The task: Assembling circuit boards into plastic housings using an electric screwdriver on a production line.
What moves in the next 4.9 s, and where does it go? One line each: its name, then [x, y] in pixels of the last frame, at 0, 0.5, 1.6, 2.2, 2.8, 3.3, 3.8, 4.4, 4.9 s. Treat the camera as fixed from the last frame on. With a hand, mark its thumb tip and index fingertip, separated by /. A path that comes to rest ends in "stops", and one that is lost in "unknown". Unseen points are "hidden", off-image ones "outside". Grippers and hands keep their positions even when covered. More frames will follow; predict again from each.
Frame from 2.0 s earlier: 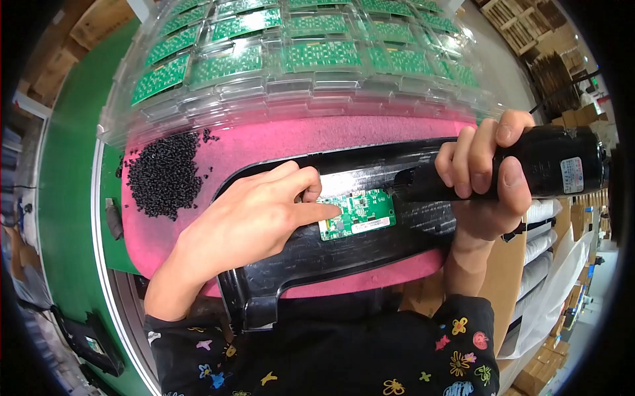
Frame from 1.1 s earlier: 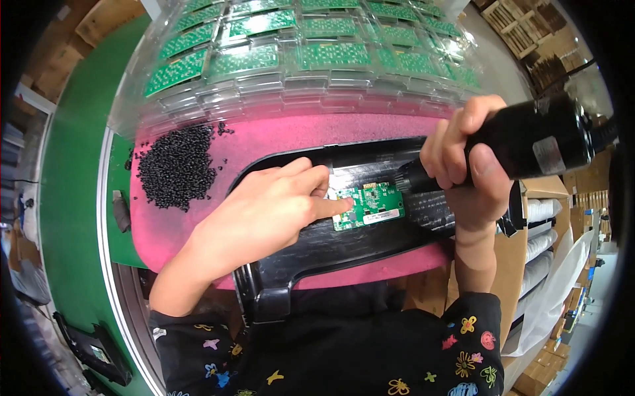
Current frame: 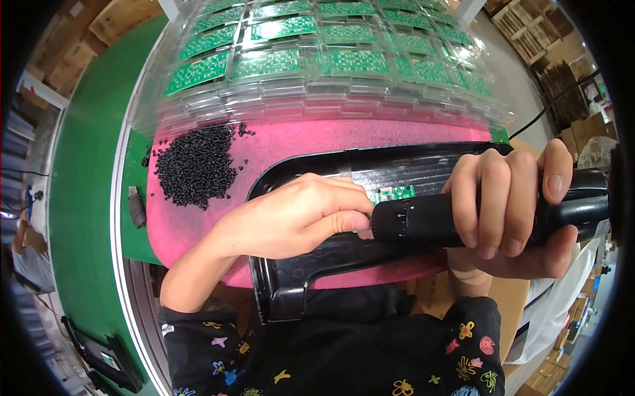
black electric screwdriver: [491, 213] [480, 184] [485, 189] [485, 215] [485, 200] [470, 229] [507, 235] [522, 205] [517, 200]
left hand: [356, 224]/[360, 222] [329, 161]/[329, 149] [344, 199]/[343, 186] [350, 218]/[352, 202] [358, 201]/[343, 192] [353, 193]/[347, 179] [362, 228]/[356, 211] [338, 217]/[306, 159] [307, 151]/[315, 136]
right hand: [565, 244]/[555, 180] [501, 185]/[477, 131] [549, 198]/[525, 147] [550, 258]/[531, 185] [507, 238]/[475, 173] [424, 310]/[421, 235] [558, 298]/[551, 219] [533, 212]/[518, 176] [516, 206]/[503, 170]

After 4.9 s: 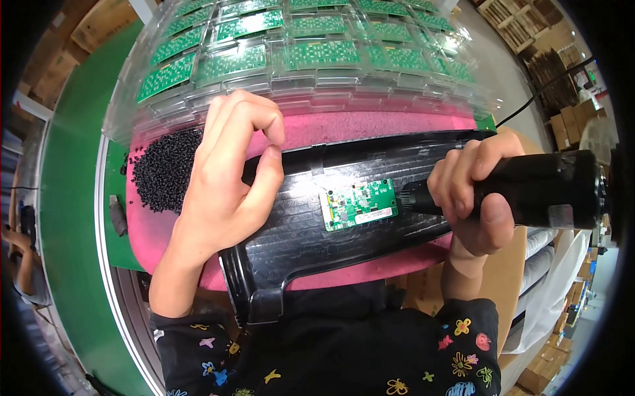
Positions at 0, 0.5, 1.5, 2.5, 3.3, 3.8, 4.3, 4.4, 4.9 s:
black electric screwdriver: [501, 192] [504, 199] [460, 132] [419, 110] stops
black plastic housing: [357, 216] [355, 216] [360, 227] [53, 225] [57, 263] stops
green circuit board: [358, 205] [358, 205] [363, 221] [45, 214] [53, 245] [59, 265] stops
black plastic housing: hidden hidden hidden hidden [538, 242] [605, 184] [364, 223] [363, 221] [356, 199]
left hand: [266, 152]/[269, 137] [279, 161]/[287, 147] [295, 187]/[294, 165] [66, 291]/[67, 277] [45, 213]/[23, 202] [210, 181]/[178, 86] [327, 168]/[318, 154] [317, 190]/[315, 165] [296, 152]/[295, 132]
right hand: [494, 202]/[480, 161] [522, 209]/[502, 165] [492, 103]/[480, 102] [529, 221]/[537, 228] [547, 236]/[550, 232] unknown

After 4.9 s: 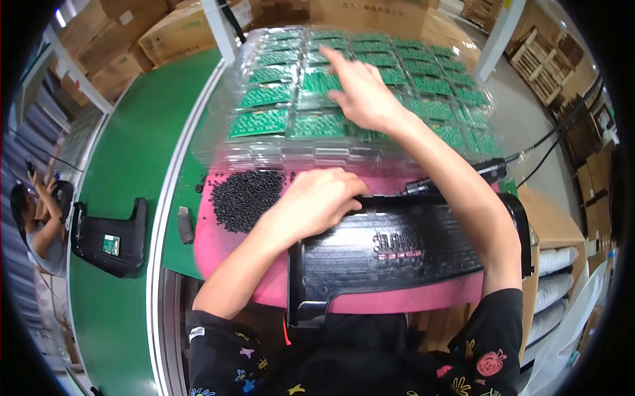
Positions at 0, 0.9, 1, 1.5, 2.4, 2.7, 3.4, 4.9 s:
black electric screwdriver: [458, 178] [458, 178] [458, 178] [458, 178] [451, 156] [442, 139] [448, 182] [449, 163]
green circuit board: hidden [404, 239] [402, 241] [397, 238] [392, 228] stops
left hand: [359, 206]/[360, 190] [369, 263]/[377, 225] [367, 264]/[376, 226] [362, 263]/[372, 228] [285, 192]/[285, 185] [278, 186]/[280, 181] [363, 211]/[368, 204] [355, 232]/[367, 220]
right hand: [337, 92]/[330, 52] [427, 259]/[428, 221] [425, 261]/[425, 224] [422, 261]/[421, 224] [477, 151]/[505, 129] [445, 126]/[436, 109] [508, 197]/[504, 169] [480, 175]/[473, 154]

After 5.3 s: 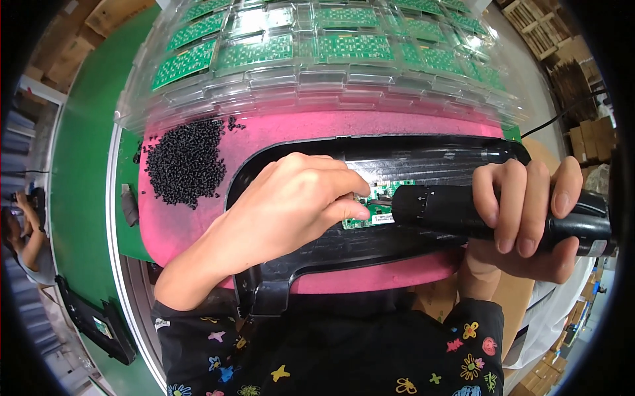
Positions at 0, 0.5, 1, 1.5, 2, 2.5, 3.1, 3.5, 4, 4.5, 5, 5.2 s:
black electric screwdriver: [499, 215] [517, 214] [536, 187] [530, 179] [550, 207] [540, 260] [512, 222] [495, 191] [483, 165] [529, 251] [514, 266] [513, 274]
left hand: [361, 213]/[359, 190] [371, 210]/[368, 195] [352, 204]/[373, 193] [335, 206]/[363, 196] [344, 203]/[372, 194] [386, 216]/[403, 186] [366, 157]/[350, 155] [352, 170]/[340, 164] [354, 171]/[340, 165] [375, 201]/[374, 186] [372, 213]/[368, 196] [375, 217]/[372, 199]
right hand: [568, 252]/[562, 201] [575, 269]/[575, 216] [574, 197]/[552, 151] [541, 180]/[518, 140] [572, 222]/[552, 162] unknown

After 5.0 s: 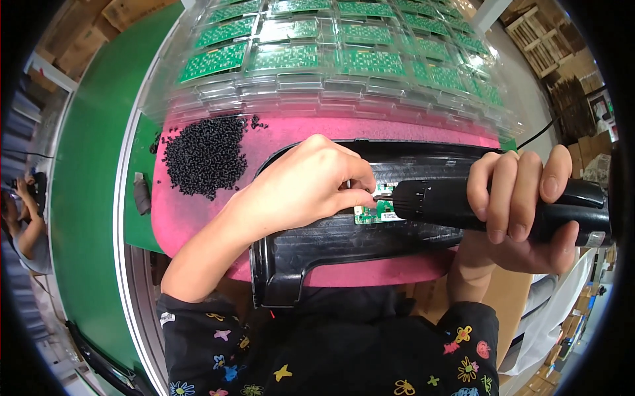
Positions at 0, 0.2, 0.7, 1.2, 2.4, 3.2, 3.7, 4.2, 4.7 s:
black electric screwdriver: [501, 208] [502, 211] [493, 200] [477, 217] [524, 211] [520, 206] [515, 163] [463, 131] [463, 131]
black plastic housing: [379, 214] [379, 214] [379, 214] [379, 214] [379, 214] [379, 214] [389, 219] [412, 216] hidden
green circuit board: [385, 204] [385, 204] [385, 204] [385, 204] [385, 204] [385, 204] [391, 208] [393, 220] [270, 227]
left hand: [371, 202]/[368, 187] [374, 205]/[371, 189] [368, 180]/[366, 171] [363, 144]/[348, 144] [379, 223]/[392, 154] [346, 153]/[354, 116] [336, 161]/[333, 142] [323, 177]/[322, 166] unknown
right hand: [574, 236]/[556, 184] [572, 249]/[558, 191] [538, 214]/[503, 168] [459, 267]/[444, 201] [559, 230]/[536, 183] [530, 225]/[505, 180] [537, 146]/[508, 130] [577, 187]/[584, 158] [548, 225]/[555, 232]

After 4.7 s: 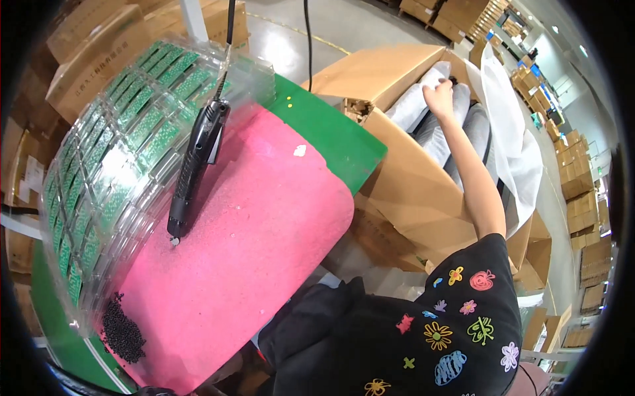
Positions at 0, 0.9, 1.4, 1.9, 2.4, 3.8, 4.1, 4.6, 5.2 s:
black plastic housing: [104, 386] outside stops
green circuit board: [166, 351] outside stops
black plastic housing: hidden [456, 108] outside [266, 247] [239, 259] [242, 275] stops
right hand: [426, 85]/[440, 80] [453, 76]/[455, 75] [453, 86]/[455, 70] [362, 194]/[356, 179] [120, 136]/[86, 136] [248, 272]/[210, 246] [251, 272]/[212, 250] [250, 272]/[209, 250] [239, 109]/[234, 92]

